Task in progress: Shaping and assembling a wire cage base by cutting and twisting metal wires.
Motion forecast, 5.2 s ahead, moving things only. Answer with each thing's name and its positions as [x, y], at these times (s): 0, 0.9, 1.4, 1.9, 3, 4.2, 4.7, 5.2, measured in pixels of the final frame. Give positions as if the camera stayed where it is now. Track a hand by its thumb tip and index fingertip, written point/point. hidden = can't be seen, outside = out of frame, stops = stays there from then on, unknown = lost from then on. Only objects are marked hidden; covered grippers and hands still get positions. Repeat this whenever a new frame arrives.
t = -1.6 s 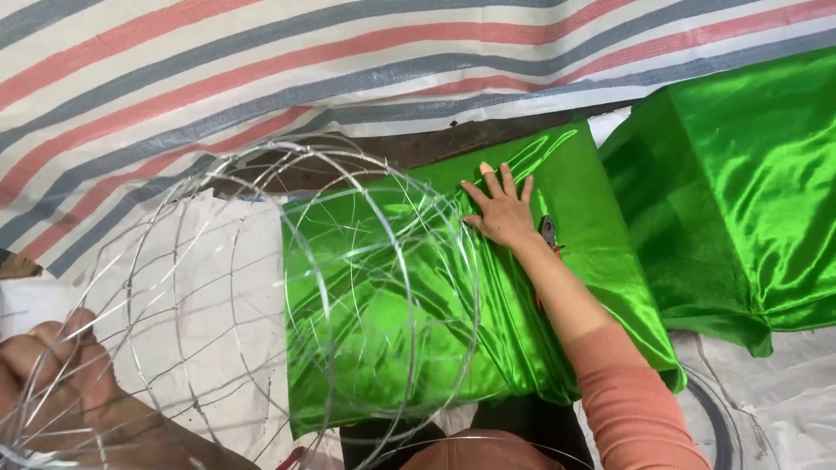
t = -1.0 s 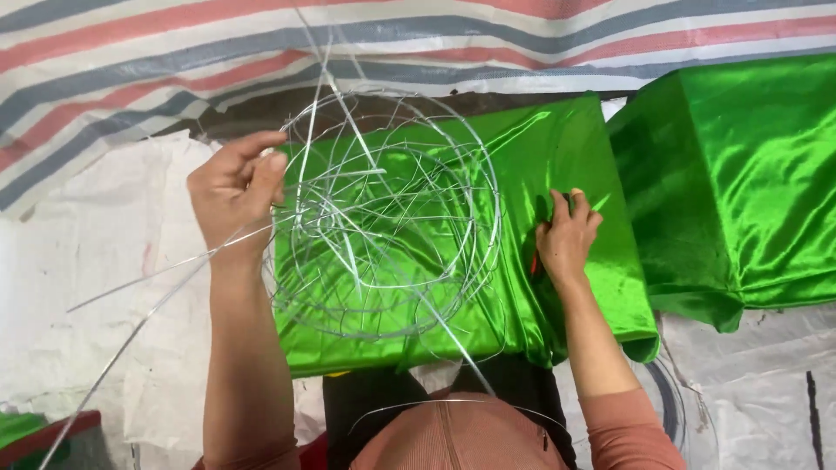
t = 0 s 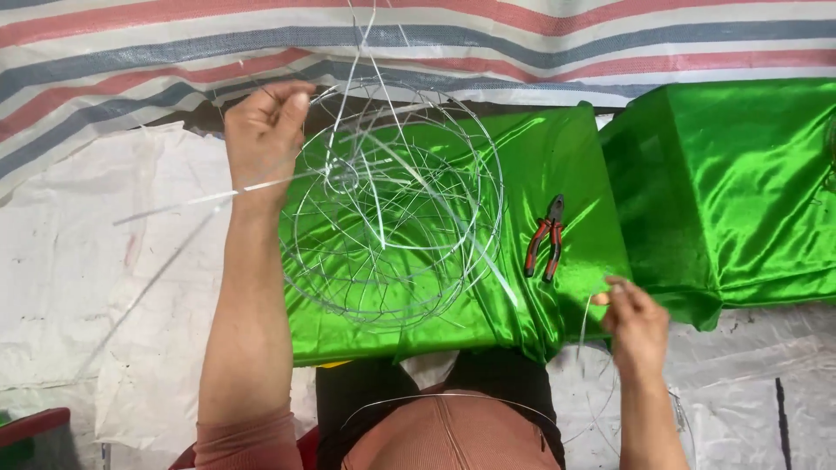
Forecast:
round wire cage frame: [389, 206] [393, 200] [393, 200] [393, 200] [393, 200] [397, 179] [391, 194] [394, 201]
small thin wire loop: [598, 333] [585, 287] stops
left hand: [304, 92]/[313, 91] [321, 326]/[304, 309] [366, 348]/[343, 319] [410, 402]/[414, 387] [336, 338]/[329, 326] [370, 310]/[371, 306] [418, 336]/[401, 308] [413, 347]/[384, 305]
right hand: [609, 290]/[602, 283] [514, 305]/[510, 297] [453, 339]/[450, 326] [445, 404]/[437, 390] [456, 303]/[449, 304] [438, 308]/[429, 309] [432, 305]/[433, 311] [434, 313]/[430, 304]

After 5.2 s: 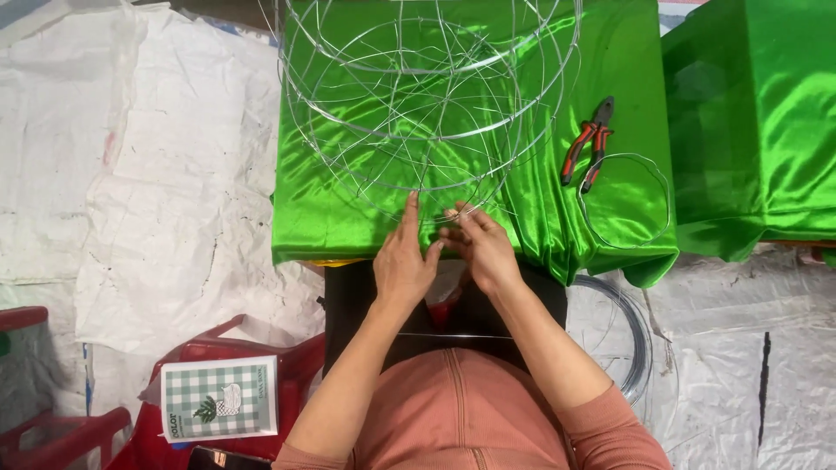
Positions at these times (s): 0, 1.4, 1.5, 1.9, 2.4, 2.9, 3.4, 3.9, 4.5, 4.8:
round wire cage frame: [428, 78] [440, 98] [439, 98] [439, 98] [438, 73] [446, 67] [466, 79] [466, 79] [474, 57] [473, 58]
left hand: [436, 245]/[409, 194] [438, 243]/[420, 201] [415, 241]/[399, 207] [361, 224]/[337, 202] [342, 129]/[322, 98] [317, 97]/[300, 70] [327, 130]/[295, 88] [398, 144]/[397, 119] [518, 110]/[481, 128] [513, 109]/[479, 130]
right hand: [461, 214]/[456, 206] [482, 204]/[480, 183] [491, 205]/[493, 181] [568, 169]/[572, 150] [530, 119]/[537, 96] [564, 144]/[639, 103] [556, 180]/[569, 157] [601, 157]/[593, 138] [544, 98]/[524, 114] [534, 94]/[528, 123]

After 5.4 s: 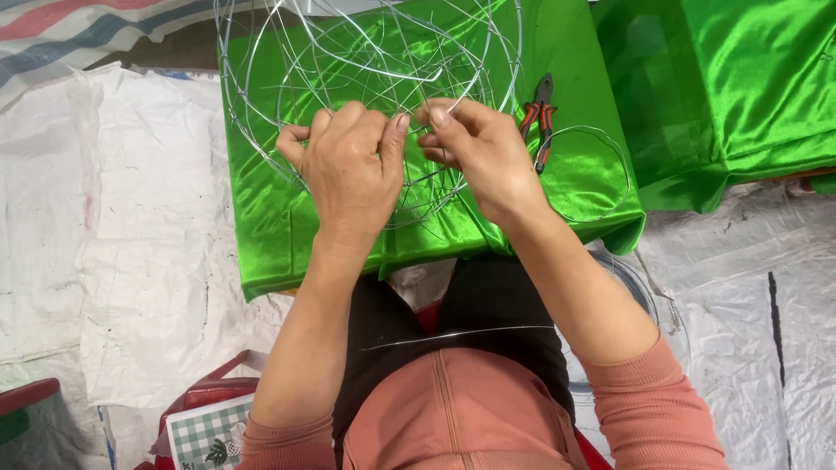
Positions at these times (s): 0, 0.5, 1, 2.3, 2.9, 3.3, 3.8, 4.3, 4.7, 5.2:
round wire cage frame: [371, 76] [376, 94] [376, 94] [358, 105] [363, 109] [366, 112] [372, 112] [372, 116] [369, 116] [358, 121]
left hand: [403, 115]/[389, 145] [377, 203]/[384, 187] [420, 247]/[415, 223] [423, 229]/[396, 194] [425, 232]/[403, 197] [381, 243]/[379, 228] [394, 250]/[388, 229] [408, 234]/[406, 224] [399, 238]/[402, 228] [395, 247]/[384, 222]
right hand: [432, 112]/[426, 114] [477, 178]/[475, 165] [474, 193]/[470, 184] [407, 189]/[400, 193] [416, 194]/[412, 200] [428, 221]/[424, 221] [420, 239]/[417, 230] [421, 235]/[418, 230] [452, 221]/[447, 219] [418, 217]/[413, 212]

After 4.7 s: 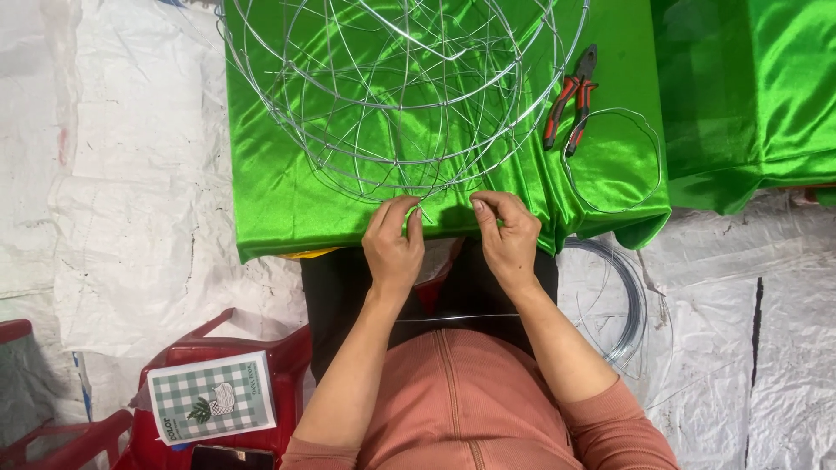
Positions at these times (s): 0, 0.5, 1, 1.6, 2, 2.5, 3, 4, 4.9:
left hand: [416, 210]/[420, 201] [412, 221]/[405, 192] [411, 222]/[396, 193] [406, 197]/[406, 185] [409, 199]/[399, 180] [417, 207]/[393, 178] [407, 207]/[402, 181] [414, 219]/[417, 196] [405, 219]/[409, 201]
right hand: [476, 199]/[471, 196] [446, 191]/[441, 185] [443, 148]/[434, 163] [456, 167]/[448, 162] [440, 165]/[434, 166] [437, 167]/[432, 170] [436, 206]/[428, 198] [438, 184]/[439, 188] [462, 183]/[461, 176]

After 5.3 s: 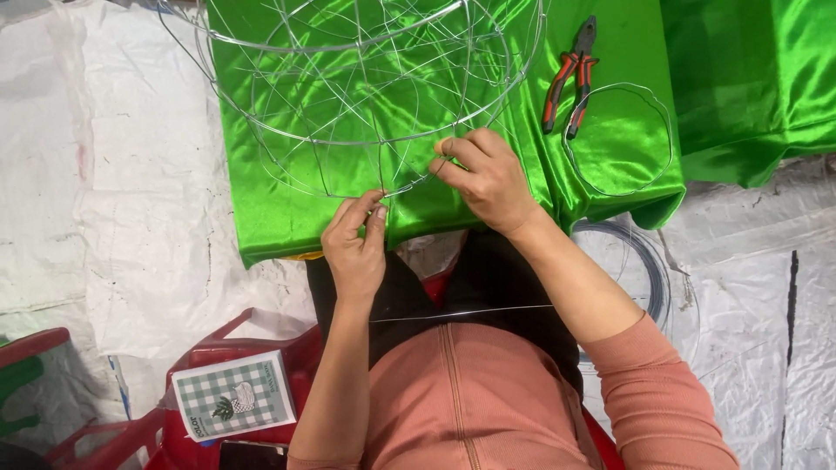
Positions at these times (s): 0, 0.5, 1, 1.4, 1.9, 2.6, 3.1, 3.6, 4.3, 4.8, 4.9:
round wire cage frame: [376, 65] [373, 63] [377, 64] [383, 77] [387, 82] [390, 76] [408, 69] [399, 72] [389, 83] [385, 73] [384, 73]
left hand: [378, 206]/[383, 193] [377, 213]/[373, 191] [402, 221]/[379, 185] [418, 225]/[404, 192] [395, 215]/[402, 191] [358, 223]/[330, 195] [391, 222]/[376, 198] [357, 221]/[345, 201] [377, 205]/[375, 187] [371, 205]/[382, 196] [373, 204]/[384, 198]
right hand: [440, 161]/[432, 165] [428, 161]/[422, 165] [422, 167]/[423, 170] [431, 173]/[430, 177] [434, 186]/[439, 184] [435, 179]/[439, 182] [431, 178]/[429, 185] [431, 186]/[437, 190] [423, 235]/[413, 232] [401, 204]/[386, 199] [398, 203]/[383, 199]

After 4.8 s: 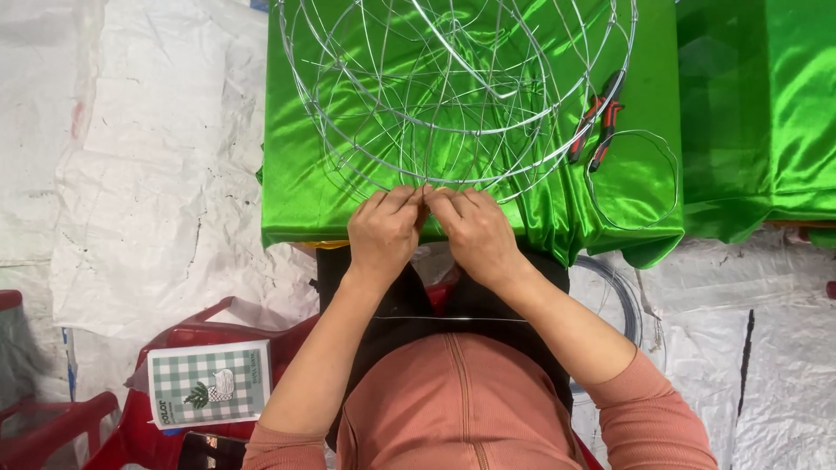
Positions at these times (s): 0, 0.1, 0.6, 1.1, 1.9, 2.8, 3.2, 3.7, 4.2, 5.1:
round wire cage frame: [453, 81] [453, 80] [451, 83] [452, 90] [448, 83] [447, 102] [450, 103] [445, 108] [441, 110] [427, 109]
red and black pliers: [601, 116] [601, 116] [601, 116] [592, 122] [698, 89] [464, 279] [476, 287] [485, 263] [474, 228] [471, 216]
left hand: [412, 201]/[423, 195] [414, 201]/[424, 197] [421, 205]/[423, 185] [425, 208]/[429, 199] [426, 205]/[422, 203] [430, 206]/[431, 185] [426, 207]/[429, 185] [428, 212]/[433, 189] [423, 212]/[428, 188] [428, 207]/[439, 190]
right hand: [446, 204]/[430, 197] [445, 201]/[429, 197] [610, 113]/[614, 109] [604, 121]/[615, 115] [694, 113]/[699, 76] [490, 322]/[459, 287] [481, 345]/[461, 312] [505, 285]/[486, 262] [510, 241]/[486, 204] [496, 228]/[481, 190]

